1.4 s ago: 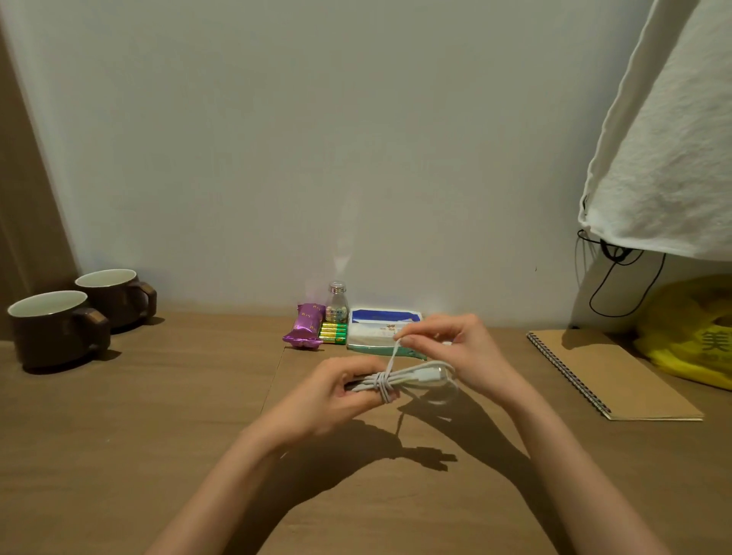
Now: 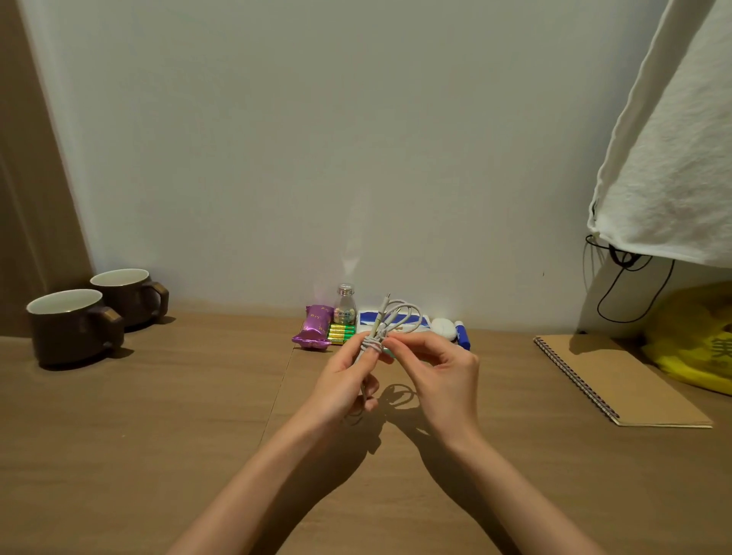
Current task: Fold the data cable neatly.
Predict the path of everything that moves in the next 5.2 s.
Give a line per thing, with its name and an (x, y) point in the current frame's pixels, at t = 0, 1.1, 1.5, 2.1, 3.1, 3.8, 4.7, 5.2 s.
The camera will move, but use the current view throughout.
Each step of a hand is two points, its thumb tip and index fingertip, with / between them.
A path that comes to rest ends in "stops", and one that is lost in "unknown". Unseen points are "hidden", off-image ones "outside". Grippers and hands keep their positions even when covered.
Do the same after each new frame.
white data cable: (373, 343) (376, 343) (382, 343) (385, 351) (375, 351) (354, 341) (383, 365) (394, 369)
left hand: (380, 345)/(395, 337) (382, 340)/(401, 338) (381, 343)/(400, 338) (380, 344)/(401, 346) (374, 339)/(387, 349) (344, 336)/(359, 342) (381, 367)/(382, 357) (381, 375)/(377, 355)
right hand: (389, 345)/(388, 331) (388, 349)/(385, 336) (390, 350)/(388, 337) (392, 349)/(390, 338) (377, 359)/(382, 344) (385, 354)/(380, 341) (389, 363)/(385, 351) (396, 375)/(392, 356)

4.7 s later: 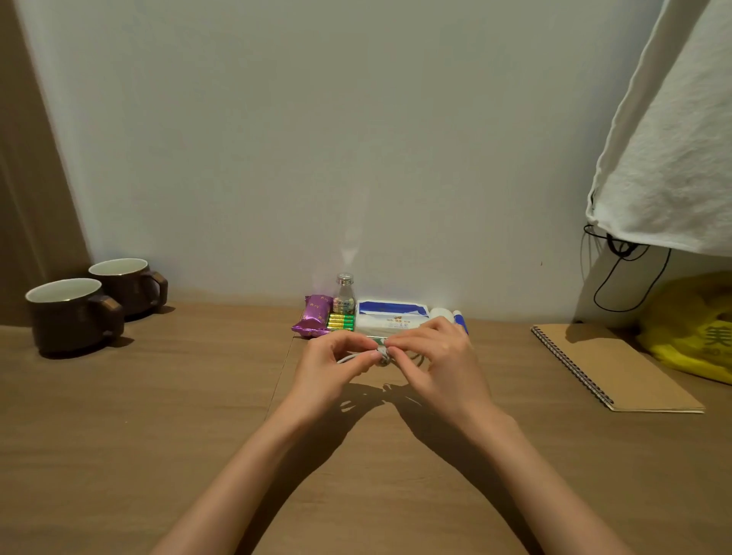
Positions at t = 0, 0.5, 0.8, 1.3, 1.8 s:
white data cable: (383, 352) (393, 356) (389, 347) (392, 342) (399, 343)
left hand: (381, 354)/(382, 344) (380, 362)/(376, 343) (368, 352)/(366, 330) (377, 336)/(377, 327) (367, 344)/(373, 321)
right hand: (388, 350)/(385, 338) (395, 362)/(392, 344) (392, 352)/(389, 332) (406, 343)/(407, 335) (411, 350)/(406, 335)

